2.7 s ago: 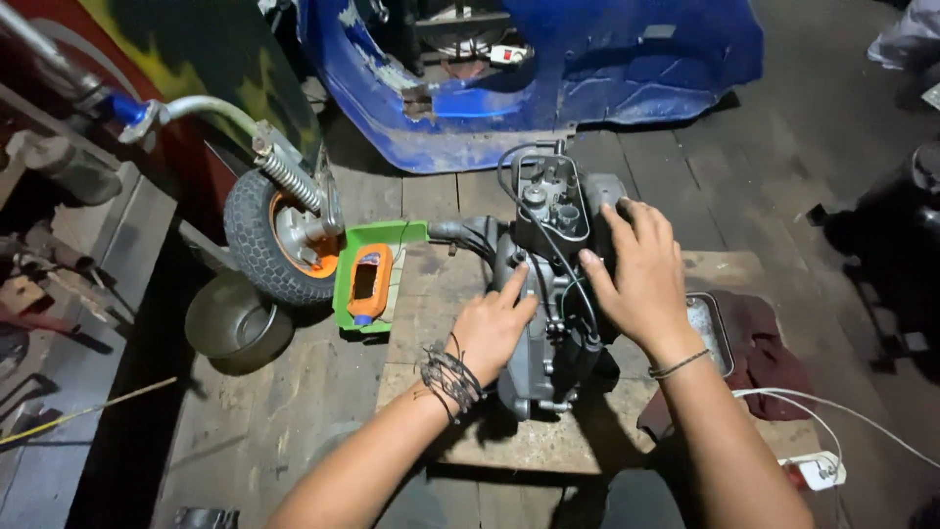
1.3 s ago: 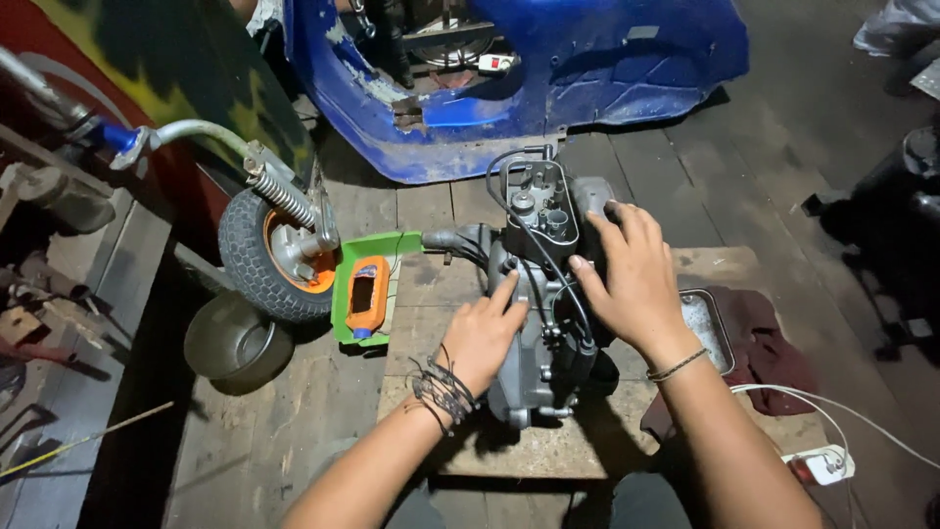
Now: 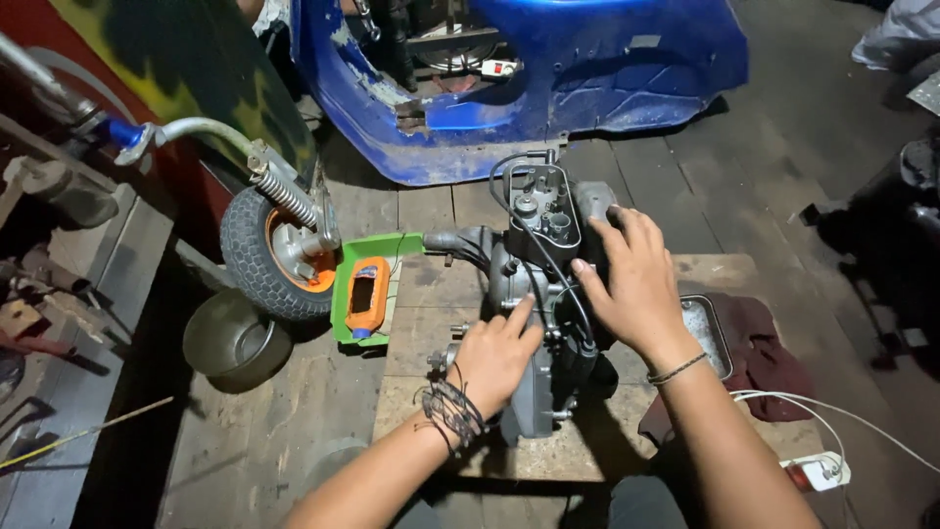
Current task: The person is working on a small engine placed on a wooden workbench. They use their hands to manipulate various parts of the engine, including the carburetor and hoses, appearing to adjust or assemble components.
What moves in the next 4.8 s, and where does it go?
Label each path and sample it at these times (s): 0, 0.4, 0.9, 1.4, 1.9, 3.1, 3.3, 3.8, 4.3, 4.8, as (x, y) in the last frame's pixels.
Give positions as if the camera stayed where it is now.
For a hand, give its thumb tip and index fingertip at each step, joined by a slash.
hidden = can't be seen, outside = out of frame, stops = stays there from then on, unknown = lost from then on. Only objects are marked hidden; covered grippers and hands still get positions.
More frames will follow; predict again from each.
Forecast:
grey metal engine side cover: (529, 385) (522, 372) (521, 373) (519, 370) (522, 374) (518, 365) (520, 373) (515, 364) stops
left hand: (533, 336)/(529, 333) (526, 322)/(529, 315) (526, 320)/(530, 312) (528, 314)/(523, 301) (533, 325)/(527, 307) (529, 318)/(525, 300) (530, 327)/(528, 307) (523, 317)/(524, 298) (528, 320)/(527, 303) (526, 312)/(525, 294)

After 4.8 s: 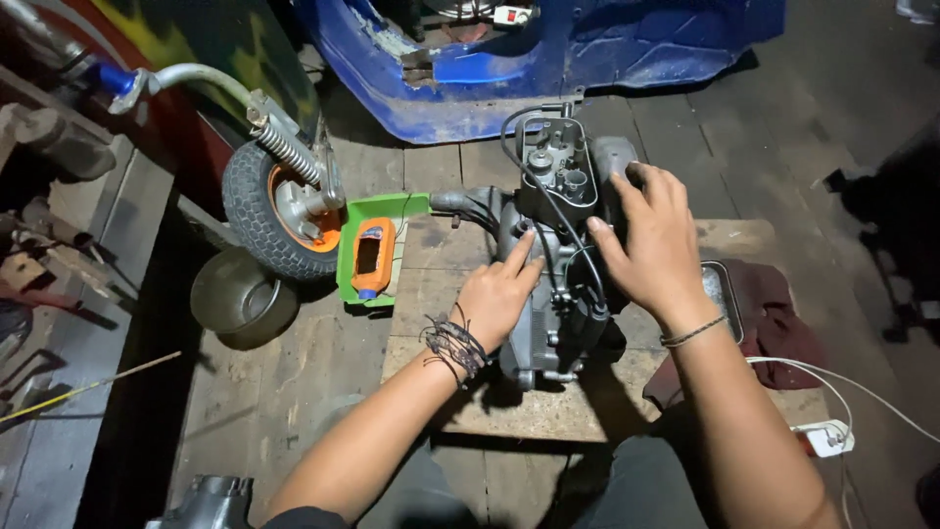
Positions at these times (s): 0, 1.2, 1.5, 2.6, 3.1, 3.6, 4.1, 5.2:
grey metal engine side cover: (526, 325) (546, 317) (549, 326) (535, 317) (543, 328) (534, 321) stops
left hand: (537, 277)/(536, 258) (546, 270)/(549, 256) (548, 272)/(557, 260) (532, 263)/(539, 249) (541, 277)/(548, 268) (540, 271)/(540, 257) stops
right hand: (591, 224)/(614, 178) (602, 207)/(623, 169) (595, 212)/(617, 171) stops

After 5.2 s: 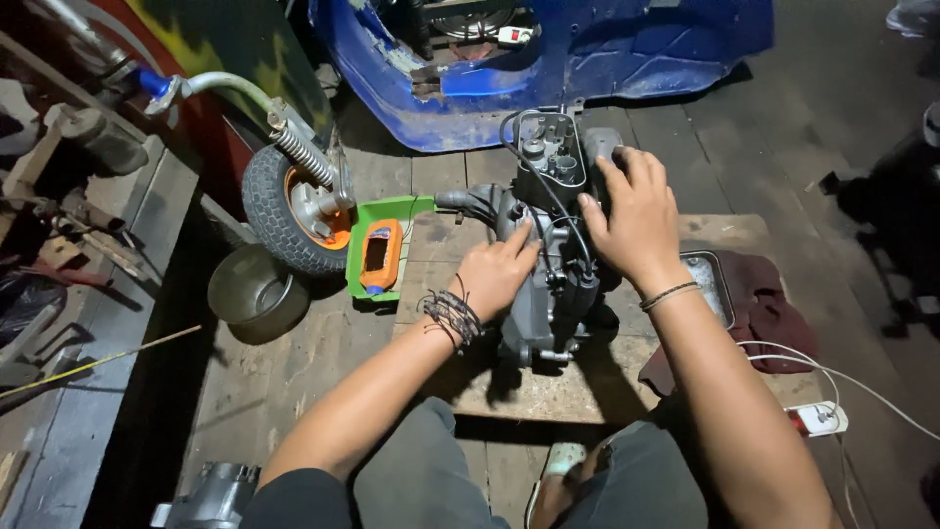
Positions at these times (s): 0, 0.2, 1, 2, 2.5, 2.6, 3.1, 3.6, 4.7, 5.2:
grey metal engine side cover: (527, 300) (525, 296) (533, 302) (530, 295) (541, 306) (532, 300) (542, 304) (536, 297) (547, 297) (532, 292)
left hand: (532, 256)/(533, 242) (531, 249)/(532, 234) (537, 256)/(536, 243) (532, 246)/(535, 229) (538, 256)/(541, 243) (534, 251)/(533, 234) (545, 256)/(547, 243) (531, 246)/(536, 231) (536, 248)/(543, 230) (529, 242)/(538, 224)

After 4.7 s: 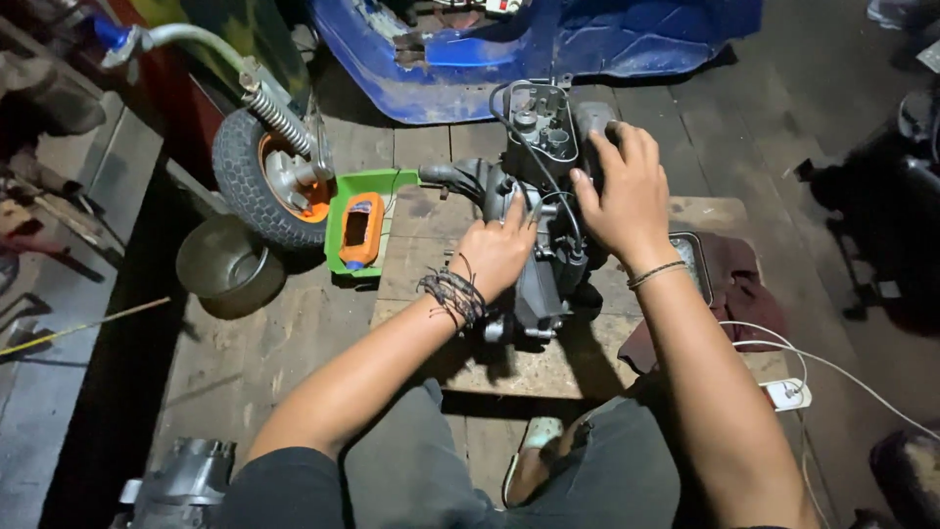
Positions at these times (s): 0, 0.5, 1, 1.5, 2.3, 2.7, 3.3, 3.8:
grey metal engine side cover: (533, 276) (519, 270) (523, 274) (514, 271) (513, 273) (511, 271) (504, 280) (486, 262)
left hand: (524, 227)/(531, 208) (517, 220)/(526, 202) (526, 225)/(535, 205) (516, 219)/(529, 202) (521, 228)/(524, 211) (521, 225)/(526, 206) (541, 253)/(540, 238) (515, 226)/(520, 216)

